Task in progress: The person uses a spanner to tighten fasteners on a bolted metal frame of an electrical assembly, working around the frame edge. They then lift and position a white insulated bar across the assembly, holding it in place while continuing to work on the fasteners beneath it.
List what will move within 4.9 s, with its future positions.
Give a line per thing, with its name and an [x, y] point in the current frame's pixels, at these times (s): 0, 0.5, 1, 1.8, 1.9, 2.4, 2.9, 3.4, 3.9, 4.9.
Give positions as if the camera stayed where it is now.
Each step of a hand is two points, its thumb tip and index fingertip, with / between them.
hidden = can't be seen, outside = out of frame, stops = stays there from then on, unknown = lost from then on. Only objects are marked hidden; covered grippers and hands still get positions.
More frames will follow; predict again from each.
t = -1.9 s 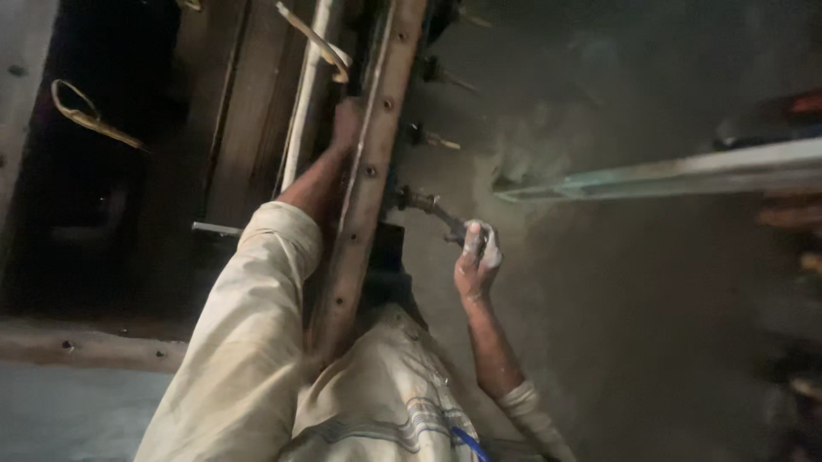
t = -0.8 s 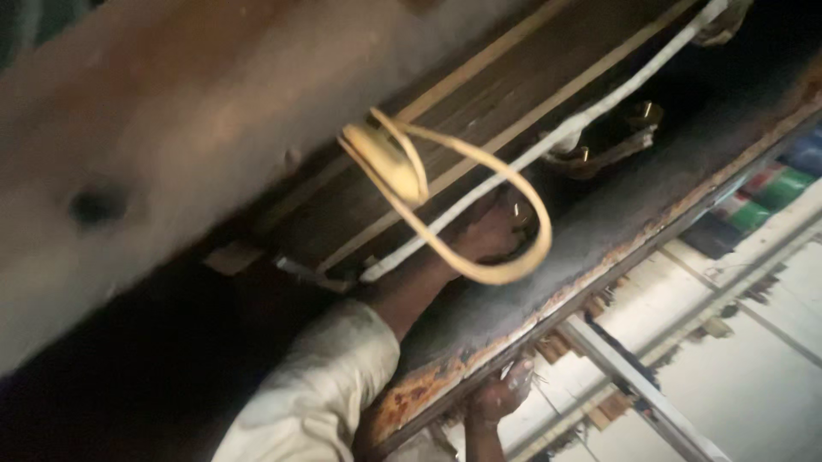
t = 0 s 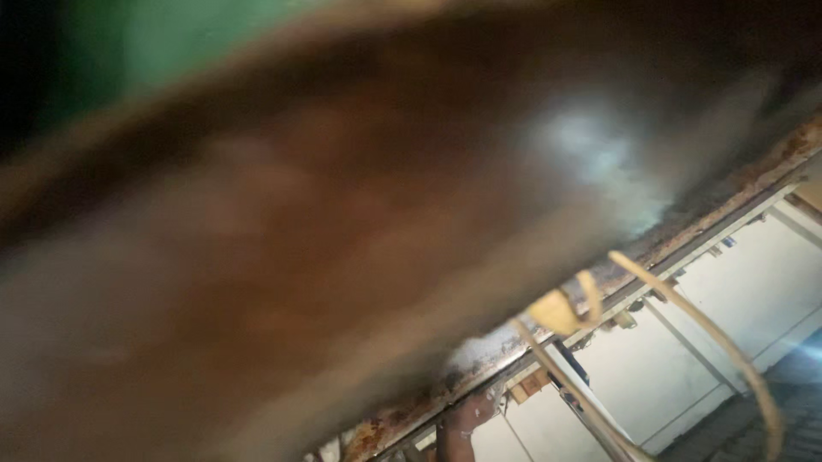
steel open-ended spanner: hidden hidden hidden [441, 260] [431, 247] [414, 255] [394, 264] [458, 252] [424, 294] [456, 229]
brass terminal nut: hidden hidden hidden hidden [398, 259] [364, 211] [415, 226] [416, 248] [424, 263] hidden
left hand: [494, 260]/[498, 254] [471, 242]/[469, 241] [522, 206]/[511, 211] [447, 203]/[459, 168] [385, 209]/[388, 183] [376, 230]/[378, 209] [430, 228]/[421, 203] [419, 213]/[408, 188] [405, 206]/[393, 176] [417, 215]/[409, 180]
right hand: [474, 376]/[480, 368] [483, 367]/[491, 358] [497, 355]/[490, 338] [503, 233]/[490, 226] [494, 205]/[480, 201] [363, 241]/[369, 214] [374, 273]/[380, 257] [522, 225]/[517, 223] [428, 324]/[419, 312] [557, 201]/[543, 203]

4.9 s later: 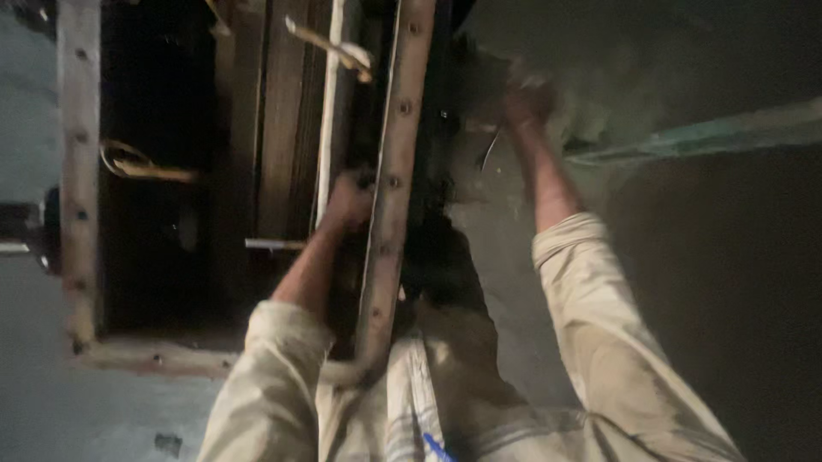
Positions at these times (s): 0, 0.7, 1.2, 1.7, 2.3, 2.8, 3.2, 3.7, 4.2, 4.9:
steel open-ended spanner: [491, 149] [476, 226] [566, 63] [476, 222] [485, 152] [486, 217] [477, 228] [482, 161] [539, 197] [481, 218]
right hand: [503, 40]/[532, 46] [485, 257]/[484, 243] [554, 47]/[560, 66] [494, 242]/[495, 231] [499, 43]/[533, 37] [499, 243]/[501, 240] [482, 259]/[483, 251] [493, 64]/[499, 72] [570, 187]/[561, 187] [505, 217]/[503, 199]

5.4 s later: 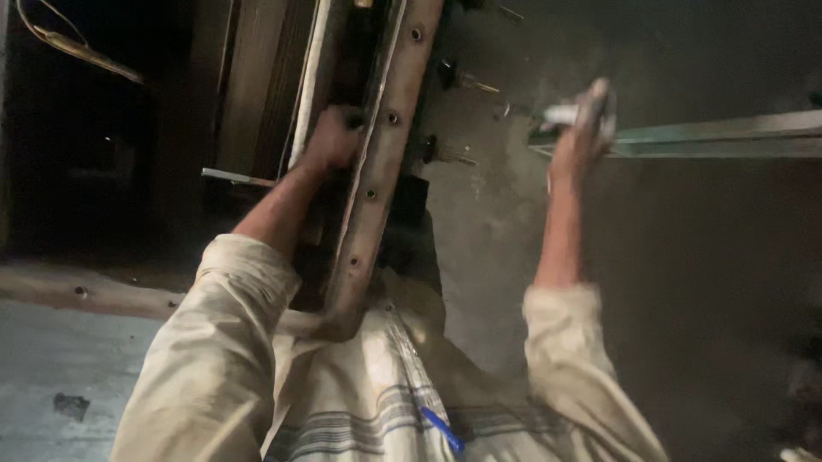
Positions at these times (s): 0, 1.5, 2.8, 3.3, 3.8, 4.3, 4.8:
steel open-ended spanner: [550, 115] [472, 128] [468, 131] [538, 137] [459, 183] [471, 131] [531, 147]
left hand: [379, 122]/[374, 115] [384, 130]/[376, 111] [375, 140]/[373, 120] [384, 134]/[383, 113] [381, 141]/[384, 124] [383, 143]/[378, 118] [392, 134]/[394, 114]
right hand: [603, 84]/[580, 95] [489, 45]/[506, 53] [503, 25]/[523, 36] [572, 121]/[560, 133] [466, 214]/[467, 203] [501, 28]/[503, 51] [563, 140]/[562, 141]

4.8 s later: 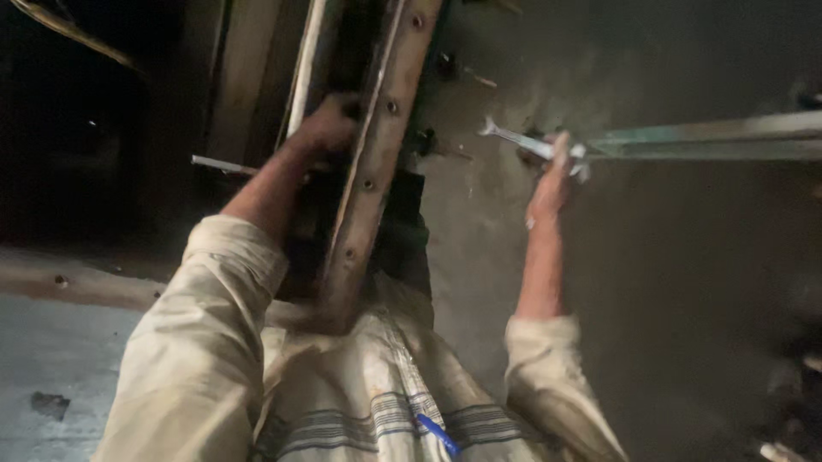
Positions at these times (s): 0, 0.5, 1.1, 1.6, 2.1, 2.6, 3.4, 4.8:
steel open-ended spanner: [527, 142] [452, 176] [466, 119] [490, 172] [451, 182] [472, 136] [468, 174] [484, 125]
brass terminal nut: [444, 149] [447, 150] [447, 154] [446, 147] [445, 151] [450, 167] [444, 147] [455, 148]
left hand: [387, 125]/[390, 105] [383, 132]/[370, 102] [381, 131]/[371, 103] [393, 127]/[383, 95] [377, 139]/[361, 117] [375, 148]/[372, 129] [390, 122]/[372, 89] [384, 130]/[376, 110]
right hand: [559, 136]/[557, 137] [458, 207]/[456, 197] [493, 19]/[504, 32] [517, 189]/[514, 187] [460, 216]/[462, 205] [507, 54]/[510, 63] [483, 209]/[482, 203] [517, 58]/[517, 71]

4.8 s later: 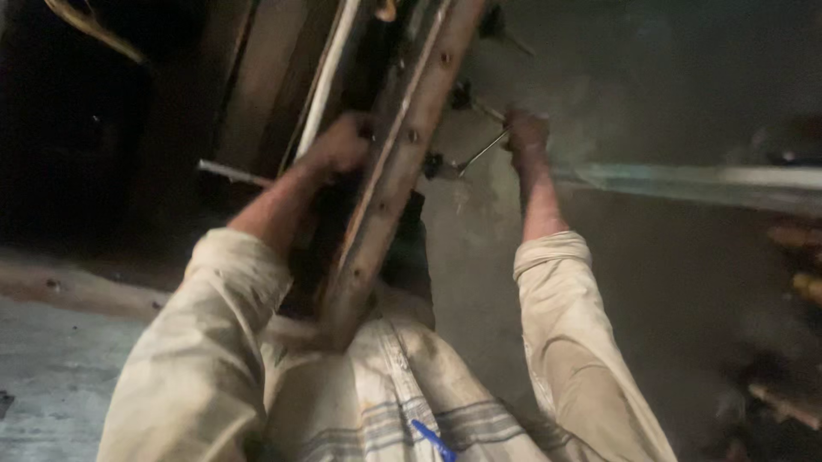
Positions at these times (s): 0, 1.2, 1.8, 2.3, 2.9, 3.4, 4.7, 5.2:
steel open-ended spanner: [484, 150] [477, 171] [543, 155] [452, 200] [463, 209] [477, 150] [485, 58] outside
left hand: [390, 146]/[382, 124] [384, 158]/[381, 141] [400, 142]/[401, 125] [388, 141]/[388, 139] [376, 162]/[368, 153] [395, 134]/[397, 124] [391, 218]/[363, 209] [348, 236]/[310, 246]
right hand: [522, 92]/[521, 103] [521, 125]/[527, 118] [574, 147]/[558, 144] [451, 238]/[452, 224] [495, 246]/[488, 234] [515, 113]/[517, 104] [496, 41]/[488, 37] outside

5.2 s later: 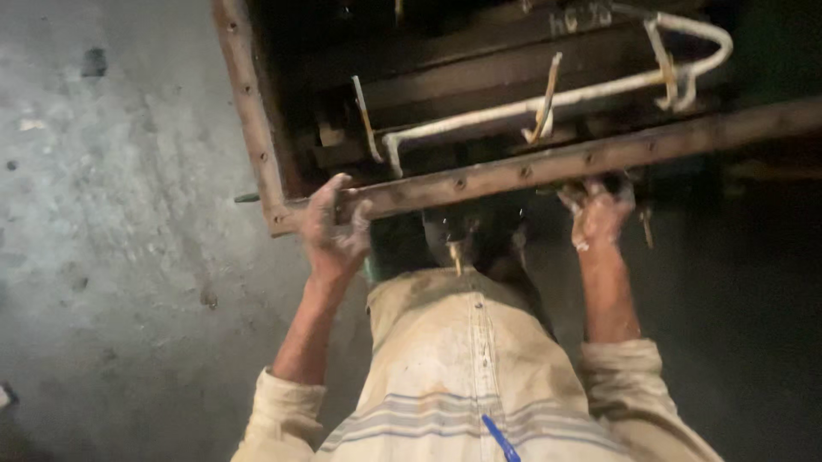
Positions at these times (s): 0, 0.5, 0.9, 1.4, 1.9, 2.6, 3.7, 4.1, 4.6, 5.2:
steel open-ended spanner: [591, 190] [612, 198] hidden hidden hidden hidden hidden hidden hidden hidden
white insulated bar: [546, 103] [546, 103] [546, 103] [546, 103] [546, 103] [546, 103] [581, 99] [569, 115] [562, 116] [569, 102]
paper-wrapped lead with flat silver tip: [366, 118] [366, 118] [365, 129] [372, 150] [380, 167] hidden [354, 166] [354, 166] [354, 166] hidden
left hand: [365, 204]/[344, 179] [341, 164]/[315, 141] [361, 112]/[343, 90] [368, 123]/[360, 118] [387, 179]/[370, 177] [403, 161]/[414, 99] [422, 154]/[417, 88] [443, 151]/[425, 80] [450, 152]/[440, 84] [445, 141]/[443, 88]
right hand: [598, 177]/[607, 164] [624, 183]/[634, 173] [692, 138]/[704, 131] [692, 156]/[692, 152] [681, 148]/[682, 157] [632, 135]/[639, 132] outside [802, 7]/[798, 27] [774, 68]/[757, 92] outside/[761, 4]

